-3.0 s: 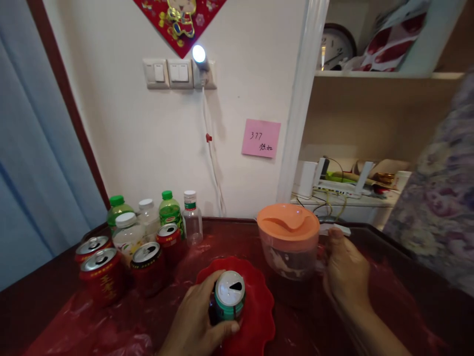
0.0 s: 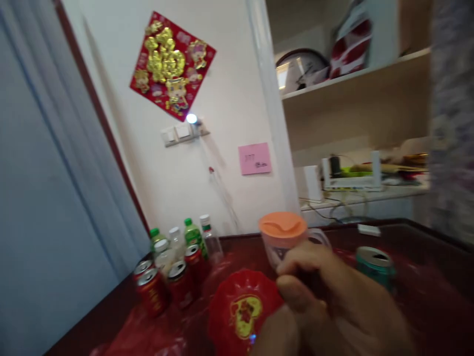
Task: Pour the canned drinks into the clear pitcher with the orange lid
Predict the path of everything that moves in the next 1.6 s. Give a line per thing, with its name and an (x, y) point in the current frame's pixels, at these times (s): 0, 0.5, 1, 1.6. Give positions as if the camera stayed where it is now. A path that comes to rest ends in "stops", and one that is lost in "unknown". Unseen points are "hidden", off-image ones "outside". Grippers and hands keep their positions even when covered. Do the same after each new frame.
red can with black rim: (181, 284) (177, 286) (190, 275) (240, 296)

